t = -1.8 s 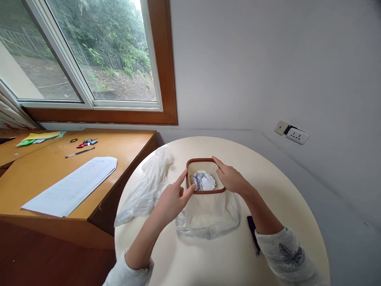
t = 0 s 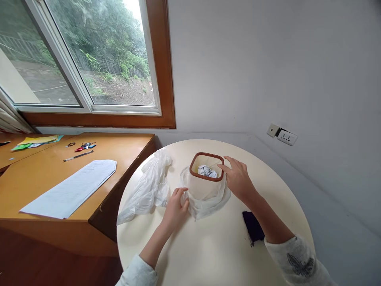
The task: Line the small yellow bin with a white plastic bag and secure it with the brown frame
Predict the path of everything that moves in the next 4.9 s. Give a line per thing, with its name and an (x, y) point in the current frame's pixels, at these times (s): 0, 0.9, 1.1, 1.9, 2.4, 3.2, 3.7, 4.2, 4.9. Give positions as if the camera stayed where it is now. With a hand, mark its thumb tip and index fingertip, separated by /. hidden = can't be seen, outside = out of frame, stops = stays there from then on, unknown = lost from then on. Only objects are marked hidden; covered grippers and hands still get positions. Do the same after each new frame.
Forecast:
small yellow bin: (206, 180) (206, 186) (205, 186) (202, 183) (190, 168) (184, 161) stops
brown bin frame: (207, 166) (207, 176) (206, 175) (202, 170) (190, 155) (184, 148) stops
white plastic bag with crumpled paper: (205, 196) (204, 205) (204, 205) (201, 203) (190, 185) (185, 176) (188, 172) stops
purple cloth pouch: (254, 226) (254, 226) (254, 226) (254, 226) (254, 226) (254, 226) (255, 225) (223, 233) (177, 205)
left hand: (187, 198)/(190, 190) (195, 204)/(189, 185) (195, 204)/(193, 187) (194, 205)/(190, 185) (186, 200)/(182, 183) (185, 204)/(185, 190) (187, 203)/(187, 205) (174, 208)/(172, 214) (172, 204)/(171, 208)
right hand: (232, 172)/(218, 167) (216, 197)/(210, 191) (215, 196)/(210, 190) (210, 190)/(205, 184) (196, 168)/(191, 164) (191, 162)/(188, 150) (265, 229)/(261, 212) (228, 253)/(221, 227) (171, 221)/(174, 201)

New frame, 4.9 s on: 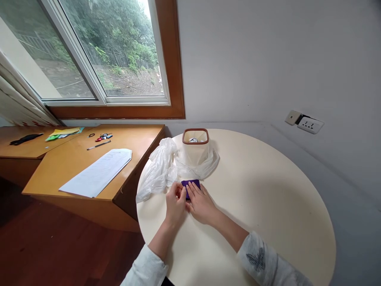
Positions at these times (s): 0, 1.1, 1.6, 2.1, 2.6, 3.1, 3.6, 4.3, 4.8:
left hand: (185, 188)/(184, 192) (234, 213)/(234, 192) unknown
right hand: (185, 203)/(186, 187) (253, 206)/(247, 193) (251, 211)/(246, 191) (250, 214)/(244, 193) unknown

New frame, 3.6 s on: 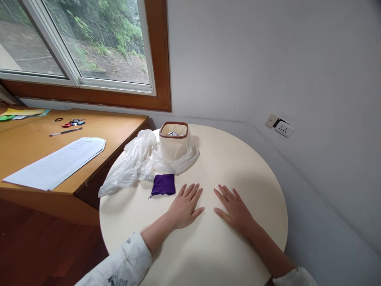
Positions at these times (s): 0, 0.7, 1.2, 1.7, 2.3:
small yellow bin: (174, 141) (174, 141) (174, 141) (172, 141) (197, 144)
brown bin frame: (174, 130) (174, 130) (174, 130) (173, 131) (198, 133)
white plastic bag with crumpled paper: (177, 156) (177, 156) (177, 156) (174, 157) (194, 159)
left hand: (203, 210)/(204, 189) (199, 205)/(202, 194) (171, 172)/(174, 174) (169, 175)/(171, 176) (171, 177)/(173, 179)

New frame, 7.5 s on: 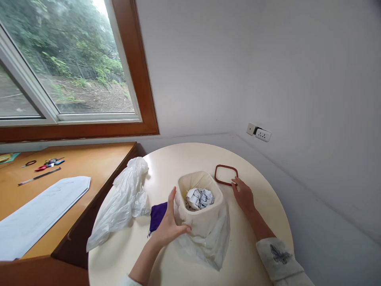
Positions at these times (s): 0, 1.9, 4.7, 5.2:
small yellow bin: (200, 203) (196, 215) stops
brown bin frame: (226, 175) (230, 186) stops
white plastic bag with crumpled paper: (205, 223) (200, 209) (195, 157) (196, 165)
left hand: (189, 223)/(173, 189) (131, 216)/(119, 220) unknown
right hand: (233, 184)/(231, 180) (268, 202)/(280, 204) (182, 153)/(181, 147) unknown

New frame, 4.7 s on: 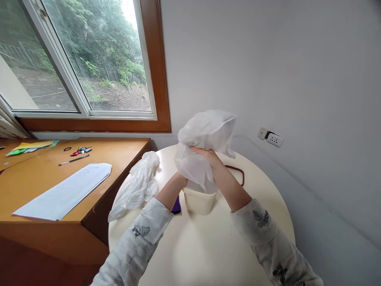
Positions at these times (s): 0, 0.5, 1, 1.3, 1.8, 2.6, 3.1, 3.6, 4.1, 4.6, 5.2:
small yellow bin: (199, 199) (199, 199) (199, 199) (199, 199) (199, 199) (201, 189) (195, 163) (194, 160) stops
white plastic bag with crumpled paper: (203, 151) (204, 159) (207, 161) (201, 164) (201, 171) (245, 156) (252, 173) (241, 183) (214, 196) (198, 209) (201, 215)

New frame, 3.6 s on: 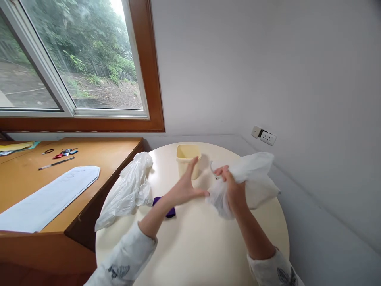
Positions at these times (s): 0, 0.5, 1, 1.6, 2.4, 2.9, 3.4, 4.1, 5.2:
white plastic bag with crumpled paper: (237, 186) (209, 200) (193, 213) (196, 220) (199, 211) (200, 202) (199, 205) (201, 199) (197, 204)
left hand: (209, 193)/(198, 156) (211, 211)/(210, 184) (194, 207)/(199, 201) (195, 217)/(212, 208) (180, 177)/(200, 176) (175, 174)/(194, 171) (179, 173)/(197, 174) (174, 172)/(188, 166) (196, 178)/(201, 172)
right hand: (226, 167)/(223, 178) (186, 178)/(182, 181) (204, 163)/(206, 166) (206, 164)/(208, 167) (210, 169)/(213, 176) (209, 175)/(212, 180) (211, 169)/(215, 175) (209, 176)/(210, 176) unknown

